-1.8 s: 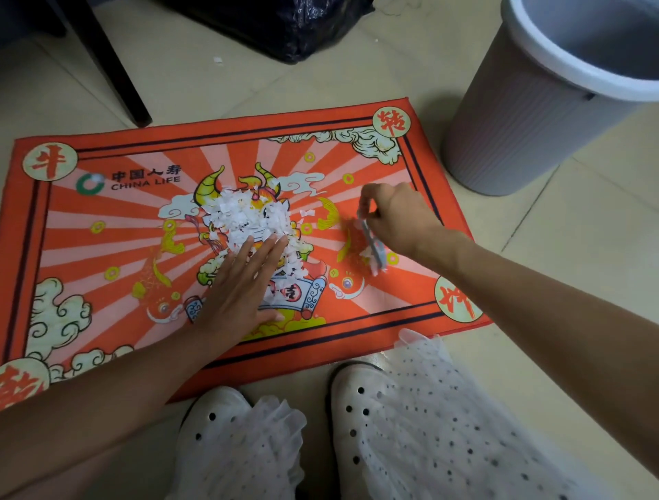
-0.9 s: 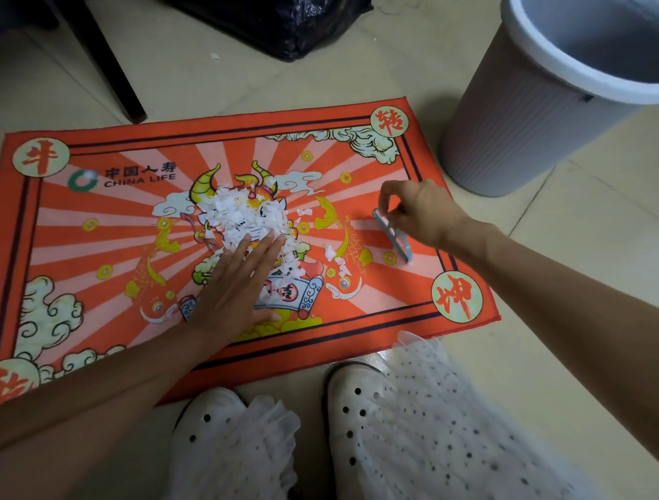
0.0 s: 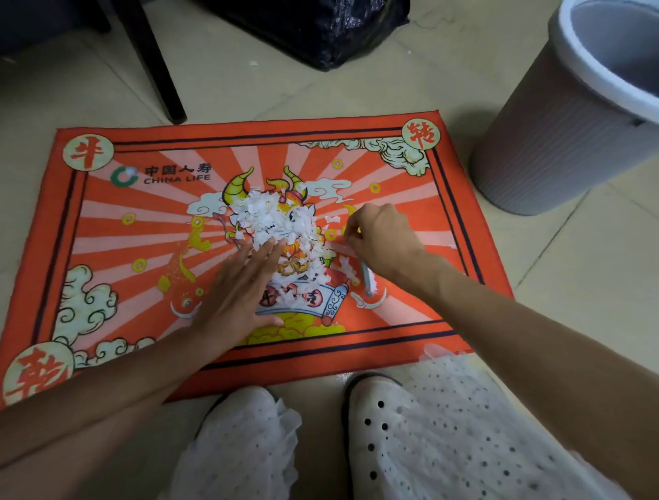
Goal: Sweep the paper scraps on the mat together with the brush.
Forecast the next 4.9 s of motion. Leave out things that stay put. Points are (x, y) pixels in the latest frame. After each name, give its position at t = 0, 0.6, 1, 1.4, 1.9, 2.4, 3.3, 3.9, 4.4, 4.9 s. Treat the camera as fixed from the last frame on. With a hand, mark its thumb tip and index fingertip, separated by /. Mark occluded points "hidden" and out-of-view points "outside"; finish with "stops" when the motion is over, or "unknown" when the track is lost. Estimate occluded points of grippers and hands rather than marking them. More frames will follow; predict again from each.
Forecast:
small blue hand brush: (366, 270) (313, 231) (311, 233) (305, 203) (292, 277) (280, 237) (258, 273) (249, 237) (242, 238) (251, 225)
pile of white paper scraps: (275, 226) (270, 227) (272, 227) (265, 226) (265, 222) (257, 215) (250, 214) (236, 218) (236, 225) (247, 213)
left hand: (286, 326)/(279, 241) (285, 326)/(271, 242) (285, 325)/(270, 242) (278, 324)/(259, 239) (273, 327)/(251, 240) (271, 322)/(244, 239) (242, 337)/(215, 252) (232, 330)/(195, 249) (230, 325)/(188, 248) (240, 313)/(199, 239)
right hand: (354, 232)/(352, 234) (312, 199)/(315, 195) (325, 215)/(322, 216) (303, 182)/(320, 193) (274, 240)/(302, 252) (266, 208)/(288, 219) (244, 237)/(275, 250) (233, 194)/(263, 208) (217, 200)/(248, 212) (239, 182)/(264, 196)

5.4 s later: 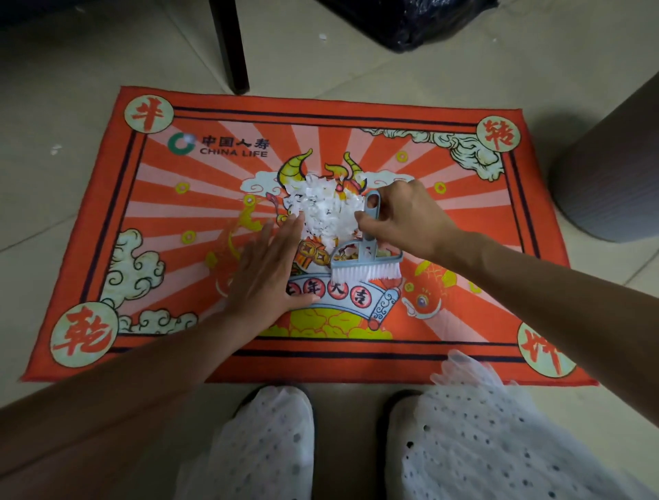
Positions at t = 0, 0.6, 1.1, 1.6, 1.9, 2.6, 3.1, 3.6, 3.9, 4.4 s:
small blue hand brush: (367, 253) (345, 204) (387, 245) (356, 221) (391, 217) (426, 269) (387, 241) (404, 232) (421, 248) (400, 255)
left hand: (319, 300)/(299, 219) (318, 286)/(300, 203) (321, 293)/(306, 210) (329, 289)/(314, 207) (328, 290)/(313, 206) (359, 301)/(336, 214) (351, 296)/(335, 211) (337, 295)/(317, 210) (346, 297)/(326, 211) (349, 294)/(331, 208)
right hand: (361, 214)/(383, 229) (347, 164)/(366, 181) (393, 212)/(408, 225) (361, 191)/(375, 207) (408, 192)/(406, 204) (455, 286)/(451, 256) (408, 261)/(399, 231) (431, 233)/(418, 216) (458, 260)/(440, 237) (424, 286)/(410, 258)

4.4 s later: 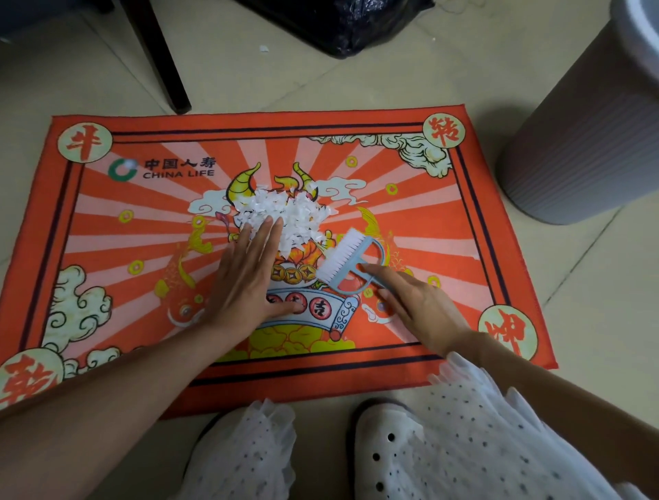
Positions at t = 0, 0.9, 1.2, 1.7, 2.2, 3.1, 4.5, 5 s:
small blue hand brush: (353, 262) (312, 263) (307, 258) (349, 239) (446, 219) (478, 240) (479, 222) (517, 230)
left hand: (307, 307)/(278, 223) (306, 311)/(269, 225) (293, 307)/(262, 223) (313, 308)/(287, 221) (344, 310)/(327, 219) (366, 312)/(354, 227) (361, 317)/(352, 232) (383, 319)/(380, 235)
right hand: (379, 291)/(364, 264) (330, 296)/(320, 264) (329, 272)/(320, 250) (372, 247)/(363, 228) (468, 197)/(460, 200) (485, 218)/(485, 230) (475, 191)/(481, 198) (525, 210)/(519, 217)

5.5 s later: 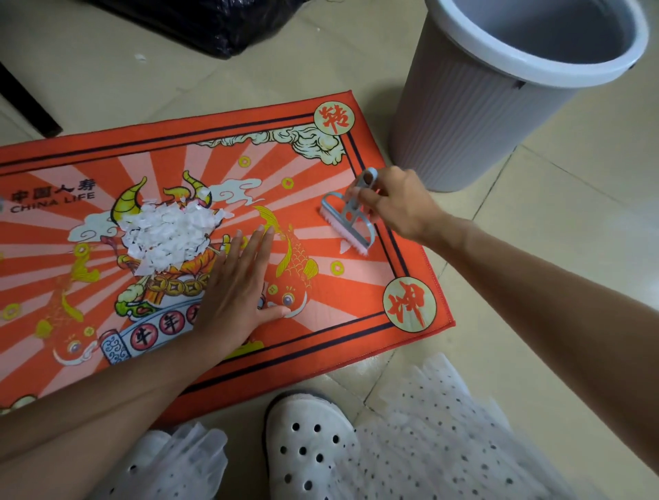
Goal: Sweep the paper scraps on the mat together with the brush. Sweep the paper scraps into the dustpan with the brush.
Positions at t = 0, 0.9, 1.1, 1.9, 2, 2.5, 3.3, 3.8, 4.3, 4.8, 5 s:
small blue hand brush: (350, 216) (220, 232) (216, 225) (224, 200) (244, 203) (207, 233) (173, 225) (133, 239) (2, 266) outside outside
left hand: (289, 314)/(268, 232) (240, 299)/(199, 224) (226, 300)/(184, 225) (187, 323)/(131, 250) (191, 326)/(137, 251) (185, 334)/(129, 259) (183, 320)/(129, 255) (118, 325)/(83, 289) (68, 351)/(26, 321) outside outside
right hand: (352, 185)/(354, 197) (216, 197)/(229, 209) (206, 187)/(221, 195) (209, 168)/(230, 178) (235, 175)/(249, 186) (201, 209)/(218, 222) (171, 193)/(185, 212) (123, 209)/(139, 216) outside/(11, 243) outside outside

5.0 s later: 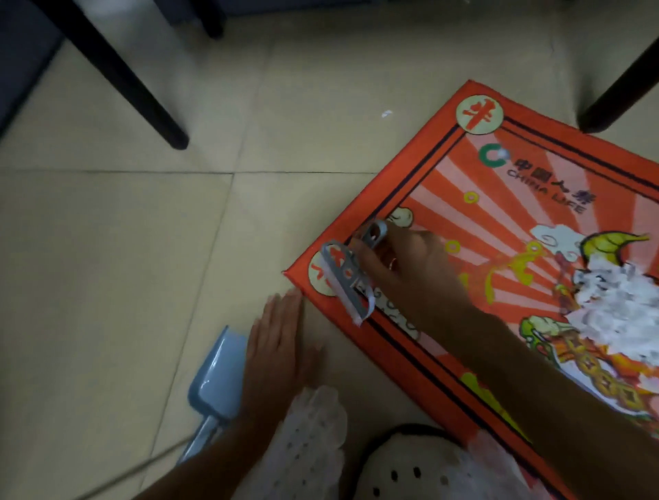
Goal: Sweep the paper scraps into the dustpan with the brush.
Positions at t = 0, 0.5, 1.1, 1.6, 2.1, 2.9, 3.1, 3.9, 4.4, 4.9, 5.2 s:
small blue hand brush: (349, 276) (230, 323) (331, 249) (481, 232) outside outside outside outside outside outside outside
small blue dustpan: (222, 379) (240, 373) (309, 287) (439, 281) (613, 306) (588, 324) (565, 313) (577, 315) (591, 319) (594, 314) (578, 304)
left hand: (320, 338)/(295, 292) (259, 395)/(211, 335) (338, 319)/(285, 243) (447, 320)/(421, 228) (581, 355)/(620, 251) (557, 373)/(605, 273) (538, 364)/(577, 265) (545, 366)/(590, 263) (563, 370)/(574, 267) (584, 372)/(544, 253) (569, 357)/(530, 246)
right hand: (359, 237)/(363, 254) (217, 291)/(242, 301) (330, 211)/(339, 222) (499, 189)/(495, 201) outside outside outside outside outside outside outside

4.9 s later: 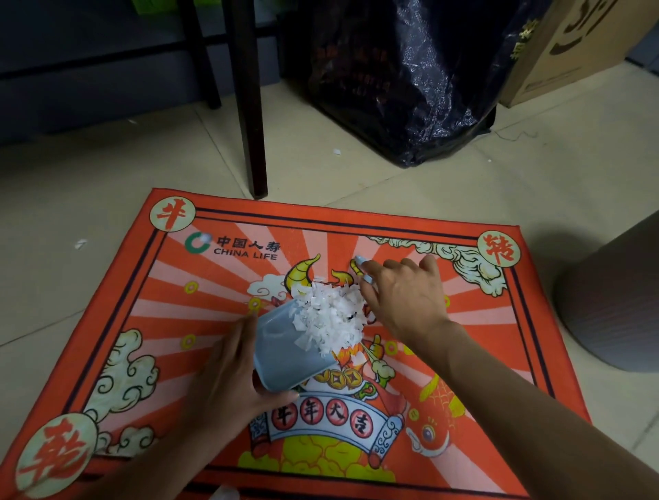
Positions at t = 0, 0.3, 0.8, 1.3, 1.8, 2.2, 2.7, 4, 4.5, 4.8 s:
small blue hand brush: (362, 276) (355, 279) (344, 279) (315, 290) (298, 300) (281, 306) (311, 256) (300, 296) (338, 279) (329, 301)
small blue dustpan: (288, 346) (278, 344) (273, 336) (284, 338) (282, 341) (280, 343) (262, 352) (238, 359) (271, 347) (280, 345)
pile of white paper scraps: (329, 316) (327, 318) (329, 315) (315, 326) (299, 335) (282, 344) (267, 349) (247, 355) (276, 344) (287, 343)
left hand: (300, 397)/(253, 311) (289, 390)/(243, 311) (281, 384)/(247, 302) (290, 387)/(249, 304) (292, 388)/(259, 308) (295, 388)/(244, 307) (274, 400)/(224, 325) (247, 415)/(208, 327) (276, 398)/(242, 311) (288, 397)/(254, 310)
right hand: (362, 274)/(366, 264) (354, 278)/(354, 259) (347, 273)/(361, 286) (316, 276)/(329, 289) (291, 287)/(310, 299) (269, 294)/(289, 310) (300, 230)/(314, 237) (293, 282)/(293, 284) (329, 254)/(352, 271) (318, 265)/(340, 286)

